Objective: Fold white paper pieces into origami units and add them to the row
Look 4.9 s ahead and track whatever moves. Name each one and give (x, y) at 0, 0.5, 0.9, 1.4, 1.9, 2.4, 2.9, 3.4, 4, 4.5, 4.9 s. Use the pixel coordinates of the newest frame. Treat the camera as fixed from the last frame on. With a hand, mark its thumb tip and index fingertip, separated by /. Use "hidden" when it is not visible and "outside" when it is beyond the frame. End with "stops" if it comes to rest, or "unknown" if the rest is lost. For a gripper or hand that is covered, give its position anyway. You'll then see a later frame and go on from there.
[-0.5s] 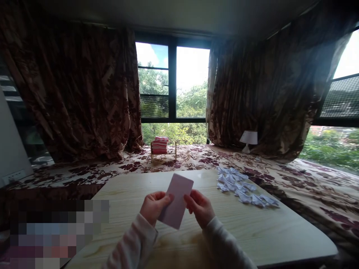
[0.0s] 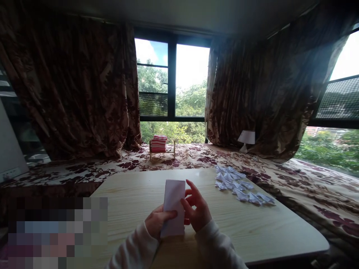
left hand: (179, 213)/(184, 205) (164, 190)/(185, 209) (165, 190)/(177, 196) (169, 196)/(176, 190) (175, 202)/(177, 192) (178, 206)/(178, 193) (173, 199)/(177, 199) (171, 195)/(178, 200) (173, 198)/(178, 202) (172, 196)/(179, 202) (171, 195)/(180, 204)
right hand: (182, 199)/(186, 182) (186, 200)/(186, 183) (190, 199)/(185, 191) (190, 201)/(183, 193) (190, 203)/(189, 188) (191, 201)/(186, 188) (189, 205)/(185, 191) (189, 205)/(184, 190) (189, 202)/(185, 187) (189, 203)/(184, 189) (184, 198)/(180, 196)

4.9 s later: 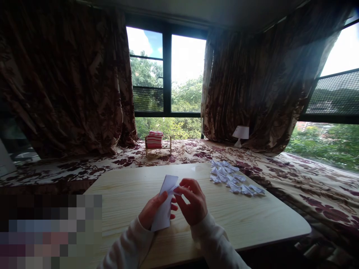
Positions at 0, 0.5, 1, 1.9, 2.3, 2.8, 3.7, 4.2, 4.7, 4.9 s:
stack of white paper slips: (165, 203) (118, 148) (105, 183) stops
white paper sheet: hidden (171, 197) (171, 205) (171, 206) (173, 208) (173, 215) (175, 198) (173, 202) stops
left hand: (165, 190)/(175, 199) (117, 149)/(119, 152) (119, 158)/(119, 156) (171, 200)/(172, 204) (171, 201)/(175, 201) (162, 194)/(169, 206) (172, 200)/(172, 205) (171, 199)/(173, 197) stops
right hand: (179, 193)/(174, 192) (183, 193)/(185, 201) (182, 195)/(188, 206) (175, 199)/(174, 203) (175, 204)/(170, 197) (177, 204)/(174, 207) (181, 196)/(177, 194) (180, 200)/(181, 186) (180, 201)/(179, 189) (180, 200)/(179, 194)

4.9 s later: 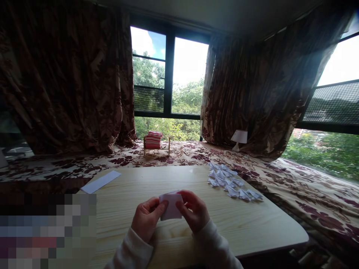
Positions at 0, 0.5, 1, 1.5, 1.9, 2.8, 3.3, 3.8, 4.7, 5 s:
white paper sheet: (171, 206) (175, 208) (176, 209) (177, 211) (179, 212) (177, 229) (177, 227) (181, 205) (155, 196) (168, 222)
left hand: (169, 202)/(171, 201) (174, 210)/(174, 218) (174, 209)/(174, 219) (175, 210)/(175, 219) (169, 204)/(170, 218) (171, 213)/(170, 227) (171, 210)/(171, 224) (166, 219)/(163, 238) (146, 202)/(145, 203) (159, 214)/(159, 205)
right hand: (177, 203)/(177, 196) (181, 199)/(181, 201) (181, 199)/(179, 198) (180, 200)/(179, 203) (182, 198)/(182, 202) (171, 209)/(168, 213) (174, 202)/(173, 208) (187, 188)/(185, 192) (176, 203)/(171, 202) (175, 215)/(177, 225)

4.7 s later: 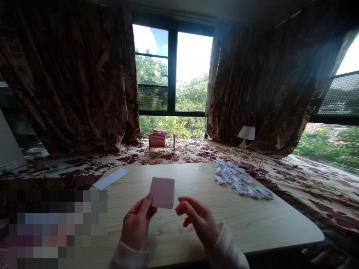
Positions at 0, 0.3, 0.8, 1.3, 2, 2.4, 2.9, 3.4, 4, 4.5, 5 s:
white paper sheet: (162, 193) (176, 219) (172, 222) (172, 222) (173, 225) (173, 230) (175, 229) (175, 231) (177, 230) (177, 224) (169, 216)
left hand: (154, 199)/(153, 200) (167, 211)/(166, 202) (173, 220)/(176, 216) (174, 220)/(176, 217) (176, 223)/(178, 223) (173, 216)/(172, 221) (173, 219)/(172, 221) (172, 222)/(171, 223) (182, 235)/(186, 235) (181, 236)/(181, 244) (175, 229)/(176, 224)
right hand: (183, 200)/(178, 199) (182, 212)/(185, 221) (189, 213)/(192, 202) (187, 216)/(183, 208) (185, 215)/(185, 220) (184, 217)/(184, 221) (186, 213)/(188, 216) (185, 214)/(184, 217) (185, 210)/(184, 218) (184, 206)/(183, 213) (172, 230)/(171, 231)

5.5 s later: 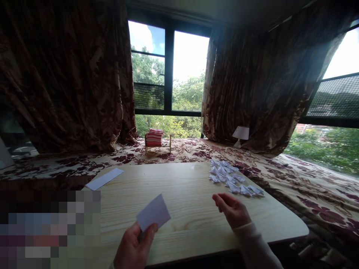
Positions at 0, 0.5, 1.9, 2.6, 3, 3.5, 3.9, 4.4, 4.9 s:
white paper sheet: (153, 214) (170, 219) (170, 219) (167, 220) (168, 210) (163, 216) (165, 214) (165, 213) (165, 221)
left hand: (163, 220)/(163, 216) (170, 219)/(176, 216) (159, 207)/(173, 213) (156, 203)/(175, 210) (157, 207)/(167, 207) (153, 201)/(161, 197) (153, 217)/(161, 203) (152, 216)/(163, 200) (150, 215)/(162, 198)
right hand: (204, 196)/(204, 202) (174, 219)/(171, 218) (179, 214)/(174, 194) (181, 214)/(175, 216) (187, 215)/(178, 215) (186, 219)/(174, 220) (186, 215)/(178, 215) (185, 213)/(177, 215) (181, 222)/(176, 214)

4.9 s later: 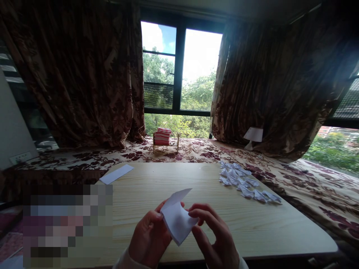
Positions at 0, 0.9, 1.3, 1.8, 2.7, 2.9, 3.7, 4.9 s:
white paper sheet: (179, 223) (189, 217) (197, 203) (193, 214) (190, 217) (186, 219) (186, 229) (175, 214)
white paper sheet: hidden (174, 217) (151, 175) (122, 163) (121, 172) stops
left hand: (163, 215)/(175, 199) (167, 210)/(174, 201) (143, 173)/(146, 170) (123, 156)/(121, 153) (172, 200)/(181, 205) (179, 205)/(180, 215) (180, 212)/(184, 223) (170, 213)/(175, 210)
right hand: (195, 226)/(190, 217) (190, 211)/(185, 209) (193, 201)/(194, 189) (191, 212)/(191, 198) (188, 212)/(190, 197) (187, 209)/(187, 196) (183, 205)/(183, 212) (187, 212)/(185, 216)

